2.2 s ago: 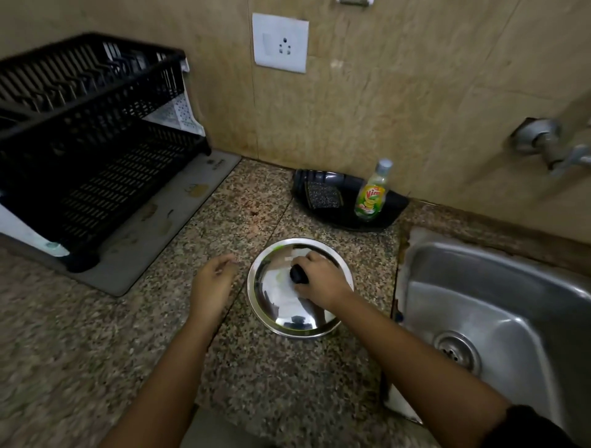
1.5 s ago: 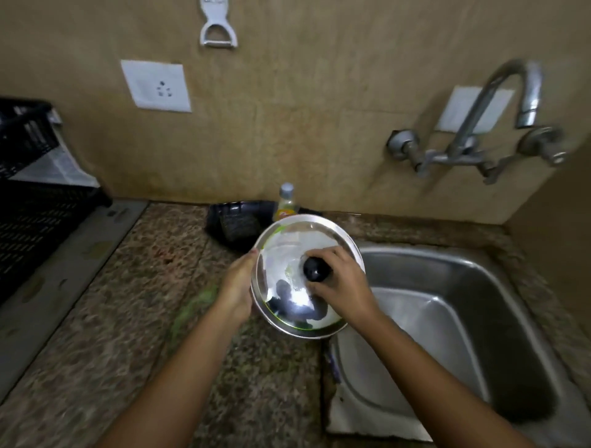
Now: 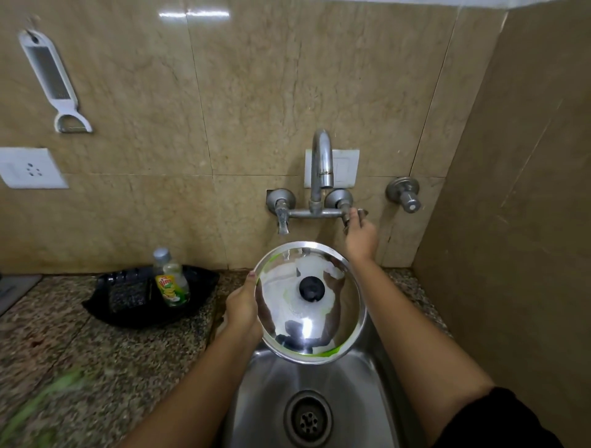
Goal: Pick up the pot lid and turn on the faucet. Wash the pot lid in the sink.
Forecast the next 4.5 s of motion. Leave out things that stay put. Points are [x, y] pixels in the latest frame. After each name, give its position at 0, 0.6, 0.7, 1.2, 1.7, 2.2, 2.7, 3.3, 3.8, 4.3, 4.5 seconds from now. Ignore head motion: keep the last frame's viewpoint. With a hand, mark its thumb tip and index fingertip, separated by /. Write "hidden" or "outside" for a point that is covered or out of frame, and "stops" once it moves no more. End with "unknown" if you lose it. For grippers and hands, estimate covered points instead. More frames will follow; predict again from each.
steel pot lid with black knob: [309, 302] [319, 299] [319, 301] [325, 301] [328, 304] [311, 297] [321, 303] [326, 306] [296, 308] [294, 335] [300, 323]
left hand: [255, 271]/[267, 282] [265, 267]/[276, 281] [266, 267]/[277, 281] [275, 268]/[287, 276] [278, 276]/[291, 281] [258, 275]/[267, 284] [267, 283]/[285, 286] [273, 278]/[288, 281] [246, 291]/[269, 305] [245, 312]/[271, 314] [250, 299]/[270, 303]
right hand: [353, 208]/[345, 220] [359, 206]/[343, 224] [346, 216]/[344, 226] [293, 266]/[305, 243] [284, 300]/[283, 270] [336, 291]/[331, 266] [294, 288]/[293, 260] [282, 285]/[287, 258] [324, 314]/[310, 297] [327, 316]/[325, 315] [334, 305]/[349, 296]

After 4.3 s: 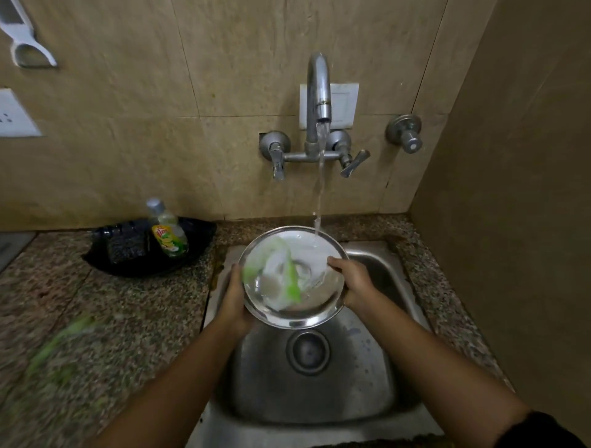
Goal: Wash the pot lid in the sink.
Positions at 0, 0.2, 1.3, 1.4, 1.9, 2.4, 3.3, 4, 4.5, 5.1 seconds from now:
steel pot lid with black knob: [294, 277] [299, 267] [311, 260] [317, 259] [314, 252] [313, 264] [314, 252] [314, 267] [317, 264] [321, 240]
left hand: [245, 258]/[270, 259] [249, 245]/[269, 249] [256, 238]/[276, 247] [261, 238]/[282, 249] [267, 227]/[279, 240] [288, 235]/[287, 228] [295, 218]/[295, 216] [301, 229]/[302, 222] [299, 222]/[298, 220] [267, 206]/[285, 220]
right hand: [325, 260]/[323, 259] [332, 249]/[347, 241] [317, 255]/[318, 226] [309, 233]/[322, 204] [313, 226]/[325, 198] [298, 201]/[294, 202] [303, 192]/[295, 187] [285, 215]/[279, 209] [312, 200]/[308, 197] [301, 266]/[293, 233]

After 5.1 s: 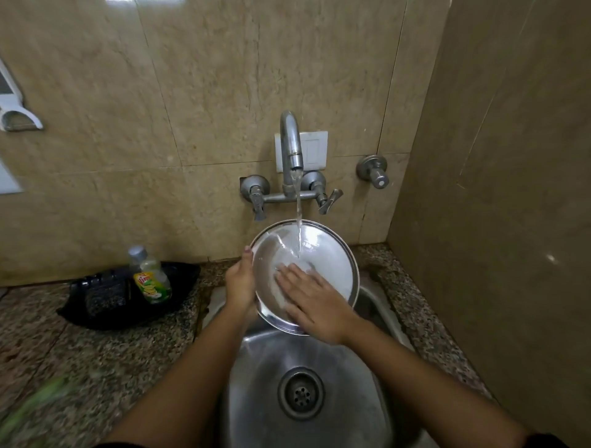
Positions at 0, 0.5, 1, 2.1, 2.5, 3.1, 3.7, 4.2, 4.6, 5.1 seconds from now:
steel pot lid with black knob: [304, 276] [313, 287] [316, 288] [300, 297] [300, 289] [303, 303] [307, 285] [300, 287] [290, 279] [297, 287]
left hand: [250, 247]/[268, 260] [258, 255]/[276, 266] [259, 258]/[277, 269] [276, 265]/[275, 263] [271, 263]/[272, 261] [286, 257]/[287, 260] [253, 254]/[270, 267] [247, 258]/[262, 270] [239, 254]/[251, 269] [253, 267]/[260, 274]
right hand: [286, 304]/[276, 271] [267, 279]/[267, 245] [276, 260]/[281, 228] [280, 242]/[275, 239] [306, 229]/[299, 222] [280, 242]/[274, 238] [275, 253]/[286, 223] [287, 252]/[302, 221] [292, 326]/[275, 296] [325, 242]/[323, 257]

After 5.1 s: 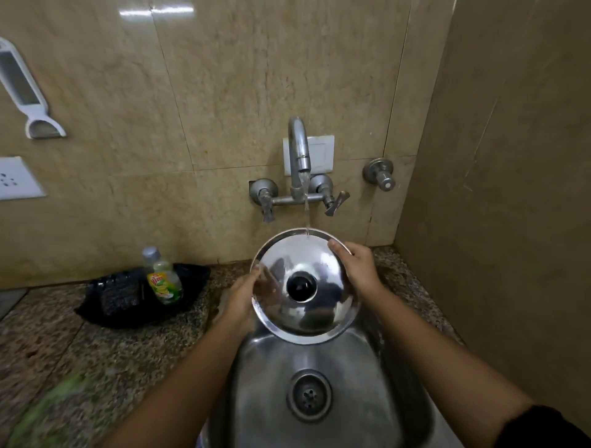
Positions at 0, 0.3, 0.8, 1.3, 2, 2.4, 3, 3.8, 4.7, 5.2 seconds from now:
steel pot lid with black knob: [305, 286] [307, 301] [306, 300] [309, 303] [310, 299] [300, 287] [302, 277] [314, 294] [293, 276] [299, 283]
left hand: [262, 266]/[268, 273] [268, 260]/[275, 272] [281, 261]/[283, 269] [286, 258]/[287, 267] [275, 259]/[282, 269] [258, 267]/[265, 274] [260, 264]/[268, 267] [284, 250]/[289, 261] [243, 255]/[256, 265] [247, 258]/[260, 270]
right hand: [331, 242]/[330, 257] [316, 242]/[315, 246] [295, 239]/[284, 231] [290, 240]/[282, 234] [318, 240]/[314, 225] [318, 289]/[313, 266] [280, 283]/[281, 254] [286, 244]/[271, 230] [313, 307]/[299, 280] [293, 240]/[288, 222]

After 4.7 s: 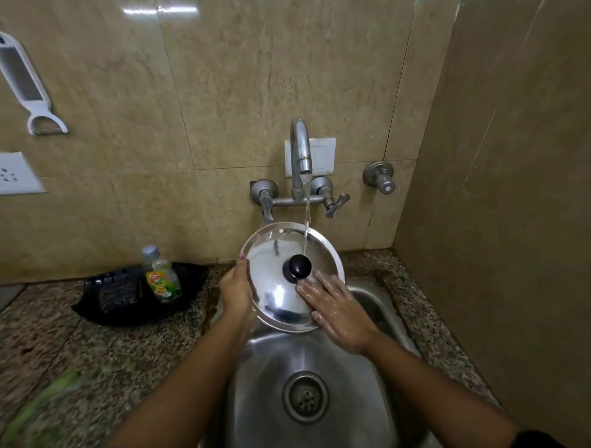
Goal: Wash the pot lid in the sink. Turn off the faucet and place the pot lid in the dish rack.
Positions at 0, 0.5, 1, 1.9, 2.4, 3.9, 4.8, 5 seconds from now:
steel pot lid with black knob: [292, 277] [298, 285] [299, 287] [310, 279] [307, 283] [304, 276] [294, 273] [292, 271]
left hand: [243, 255]/[256, 266] [247, 258]/[260, 271] [249, 261]/[261, 273] [264, 263]/[286, 267] [261, 262]/[274, 270] [255, 261]/[266, 271] [239, 294]/[254, 291] [238, 296]/[254, 295]
right hand: [312, 309]/[298, 282] [293, 242]/[288, 223] [284, 328]/[277, 286] [347, 265]/[343, 258] [359, 273]/[357, 255] [326, 205]/[332, 204] [334, 247]/[322, 243] [330, 246]/[317, 244]

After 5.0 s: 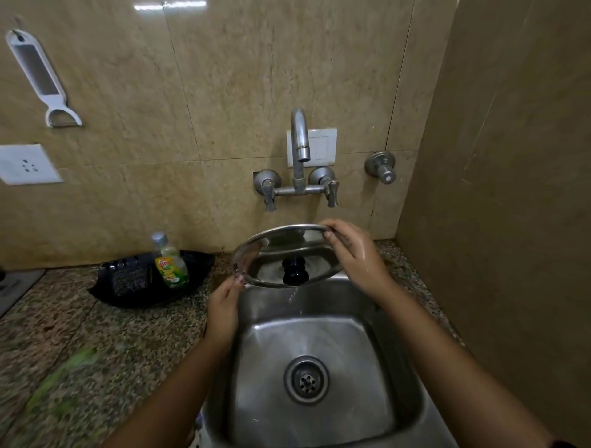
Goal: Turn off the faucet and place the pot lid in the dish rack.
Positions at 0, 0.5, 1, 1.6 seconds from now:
steel pot lid with black knob: [291, 256] [235, 277] outside outside
left hand: [240, 279]/[255, 278] [179, 267]/[186, 266] outside outside
right hand: [326, 232]/[314, 230] [278, 247]/[269, 244] [65, 203]/[49, 198] outside

